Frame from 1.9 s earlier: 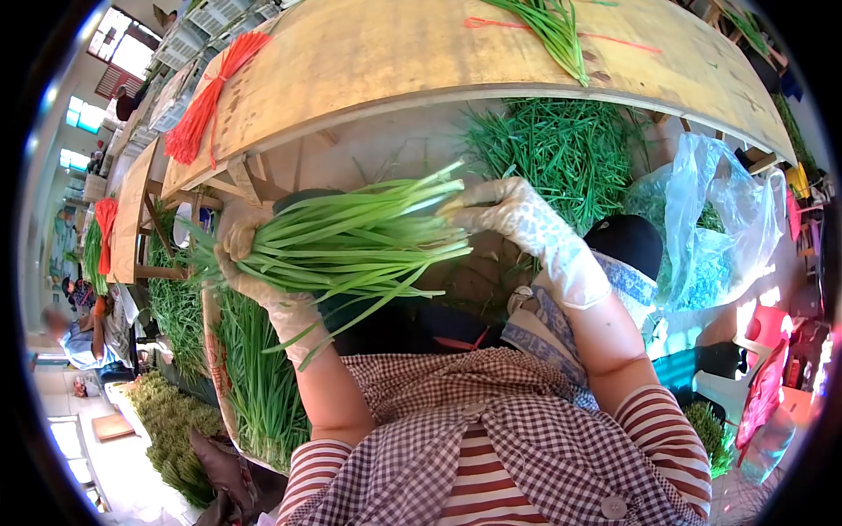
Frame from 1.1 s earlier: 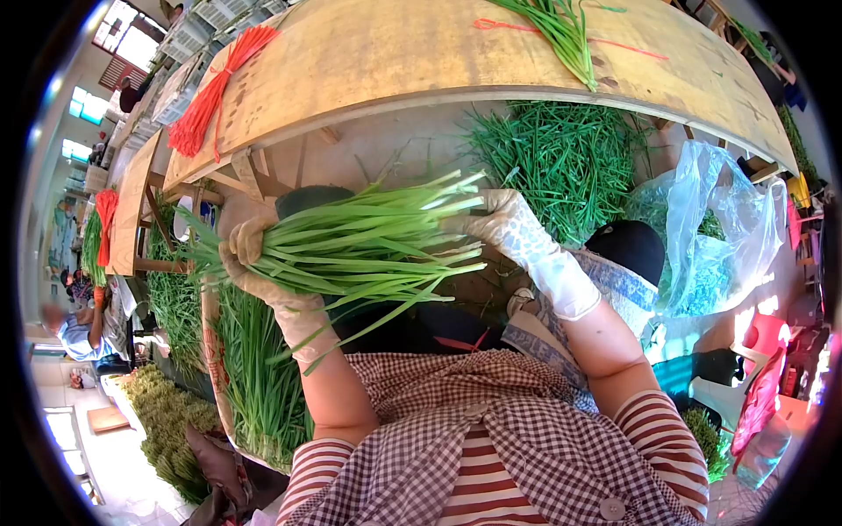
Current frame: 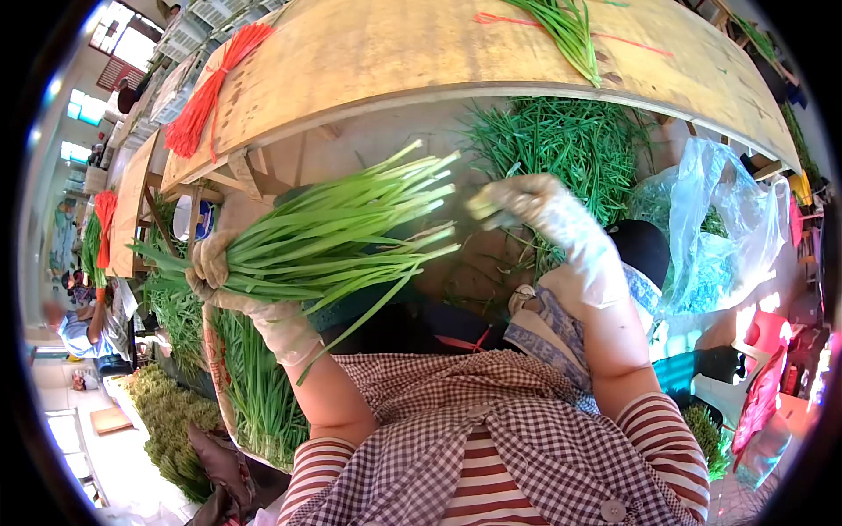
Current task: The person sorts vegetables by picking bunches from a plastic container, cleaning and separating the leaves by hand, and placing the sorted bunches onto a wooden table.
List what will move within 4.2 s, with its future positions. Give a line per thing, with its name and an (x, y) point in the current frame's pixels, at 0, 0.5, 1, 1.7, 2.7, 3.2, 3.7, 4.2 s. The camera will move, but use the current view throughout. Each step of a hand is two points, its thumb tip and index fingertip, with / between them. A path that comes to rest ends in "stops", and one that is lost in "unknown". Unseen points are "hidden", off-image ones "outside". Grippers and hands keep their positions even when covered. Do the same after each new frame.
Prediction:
bunch of green garlic chives: (313, 242) (334, 248) (329, 251) (306, 253) (286, 258) (321, 250) stops
left hand: (190, 271)/(207, 284) (207, 257)/(224, 273) (206, 258)/(219, 269) (188, 276)/(203, 287) (176, 294)/(194, 305) (206, 261)/(223, 277) (201, 262)/(217, 277) (209, 251)/(226, 270)
right hand: (491, 190)/(481, 197) (433, 248)/(428, 226) (484, 225)/(472, 214) (479, 199)/(478, 201) (575, 164)/(578, 154) (462, 216)/(468, 208) (429, 265)/(423, 243) (443, 258)/(437, 251)

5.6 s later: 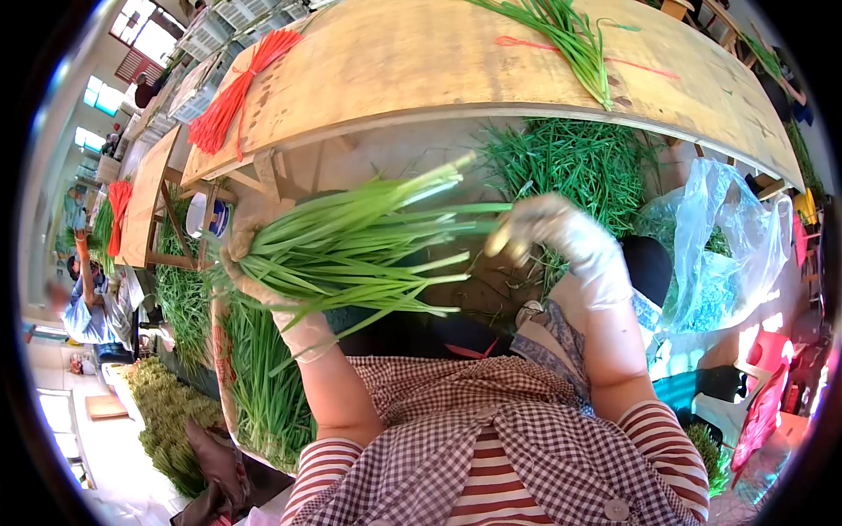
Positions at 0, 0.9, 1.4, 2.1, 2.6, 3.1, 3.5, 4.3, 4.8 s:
bunch of green garlic chives: (339, 247) (358, 252) (324, 262) (341, 258) (340, 278) (337, 282) (345, 298) (336, 272) (312, 209)
left hand: (222, 258)/(236, 258) (243, 245)/(254, 258) (212, 265)/(213, 267) (226, 250)/(237, 268) (318, 273)/(299, 248) (201, 296)/(222, 299) (212, 298)/(229, 294) (243, 186)/(260, 191) (254, 144)/(261, 149)
right hand: (517, 234)/(501, 245) (437, 268)/(434, 254) (509, 218)/(512, 211) (484, 253)/(473, 254) (479, 247)/(466, 228) (474, 260)/(474, 250) (469, 274)/(450, 258) (483, 259)/(403, 286) (374, 340)/(375, 315)

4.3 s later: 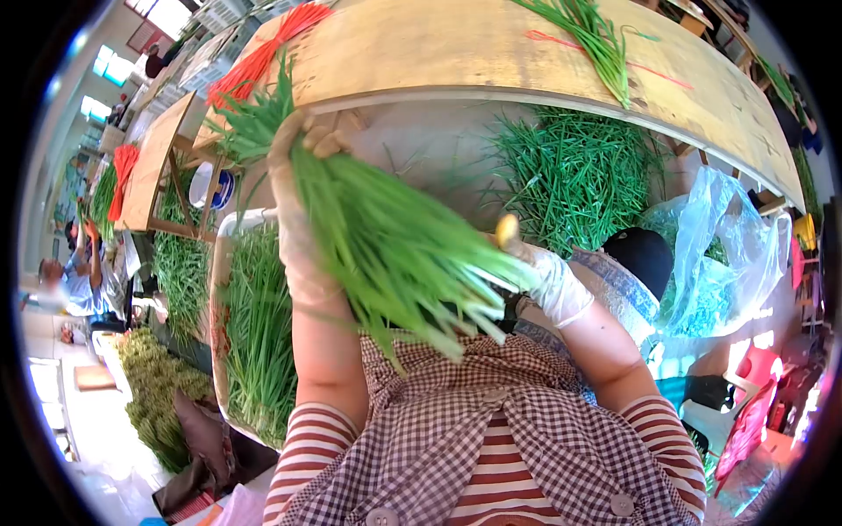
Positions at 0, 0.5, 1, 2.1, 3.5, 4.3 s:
bunch of green garlic chives: (368, 224) (341, 167) (531, 150) (397, 54) (393, 73) (384, 56)
left hand: (285, 129)/(301, 136) (288, 100)/(294, 105) (220, 106)/(219, 100) (419, 85)/(441, 86) (427, 129)/(431, 113) (423, 84)/(421, 80)
right hand: (513, 223)/(426, 250) (390, 304)/(391, 281) (648, 140)/(624, 105) (459, 118)/(443, 126) (454, 98)/(435, 85) (437, 149)/(446, 144)

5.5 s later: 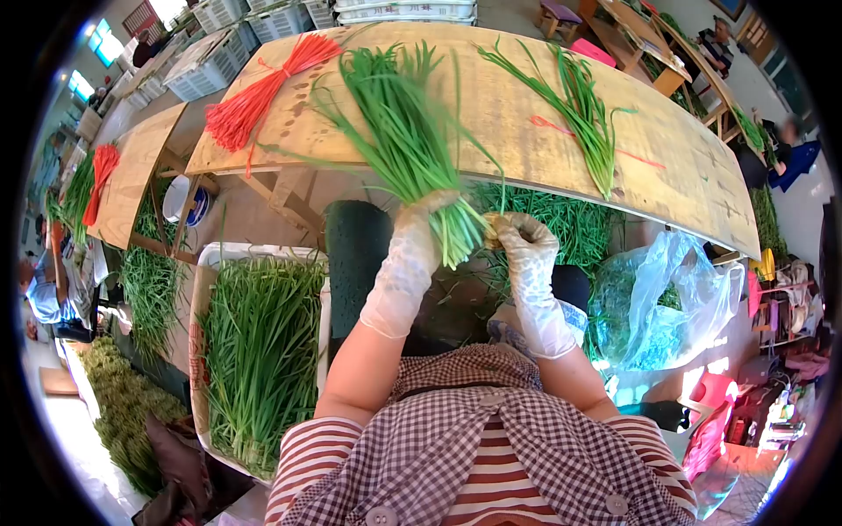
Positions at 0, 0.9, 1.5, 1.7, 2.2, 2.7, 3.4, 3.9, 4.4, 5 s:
bunch of green garlic chives: (410, 147) (437, 149) (434, 140) (435, 138) (598, 35) (618, 113) (624, 113) (603, 107) (513, 126) (513, 126)
left hand: (451, 193)/(452, 189) (447, 187)/(469, 186) (461, 190)/(469, 192) (472, 202)/(476, 197) (575, 125)/(569, 107) (606, 159)/(584, 139) (583, 156)/(581, 146) (575, 147)/(575, 146) (315, 316)/(287, 294) (241, 442)/(222, 428)
right hand: (488, 223)/(486, 221) (477, 239)/(472, 226) (465, 242)/(479, 226) (463, 245)/(471, 228) (540, 112)/(566, 79) (607, 140)/(614, 146) (605, 164)/(645, 130) (607, 169)/(621, 142) (492, 198)/(510, 156) (258, 441)/(189, 403)

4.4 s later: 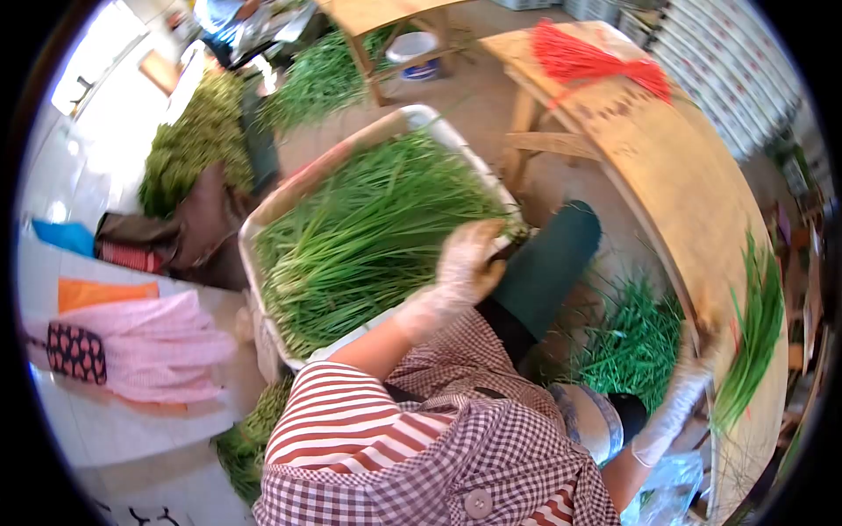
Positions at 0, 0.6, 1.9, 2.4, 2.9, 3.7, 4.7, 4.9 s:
bunch of green garlic chives: hidden hidden hidden (695, 244) (716, 291) hidden hidden (786, 111)
left hand: (495, 262)/(501, 225) (299, 275)/(298, 249) (354, 220)/(336, 198) (625, 254)/(638, 237) (618, 302)/(636, 355) unknown
right hand: (684, 326)/(714, 313) (331, 299)/(308, 206) unknown

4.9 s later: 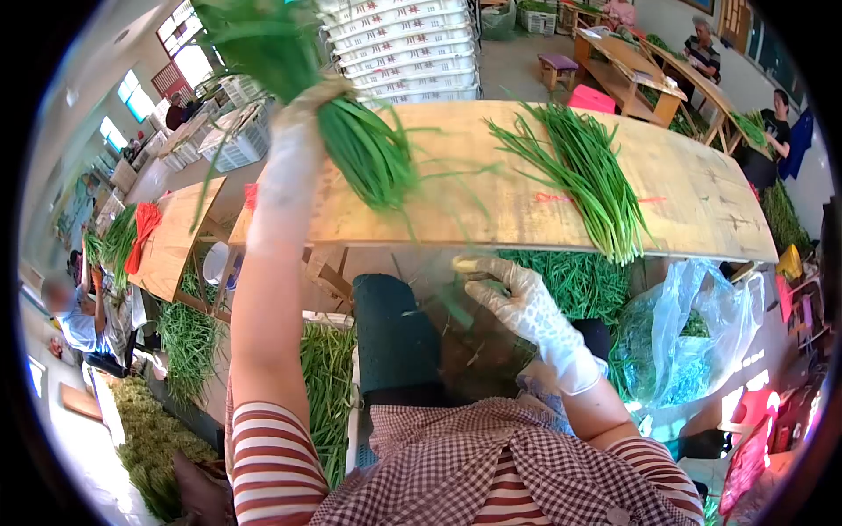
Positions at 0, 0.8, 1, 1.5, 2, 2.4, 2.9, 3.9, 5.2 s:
bunch of green garlic chives: (313, 95) (410, 329) (431, 329) (442, 328) (393, 331) (407, 332) (411, 339) (415, 322) (416, 325)
left hand: (341, 82)/(339, 80) (376, 305)/(375, 303) (346, 301)/(356, 313) (371, 314)/(371, 326) (302, 331)/(309, 336) (319, 329)/(326, 336) (322, 317)/(333, 328) (344, 300)/(356, 312) (345, 308)/(360, 317)
right hand: (471, 290)/(467, 264) (504, 353)/(500, 335) (520, 354)/(513, 337) (513, 362)/(505, 348) (550, 336)/(537, 341) (505, 346)/(496, 349) (500, 331)/(495, 326) (526, 333)/(519, 334) (474, 325)/(475, 320)

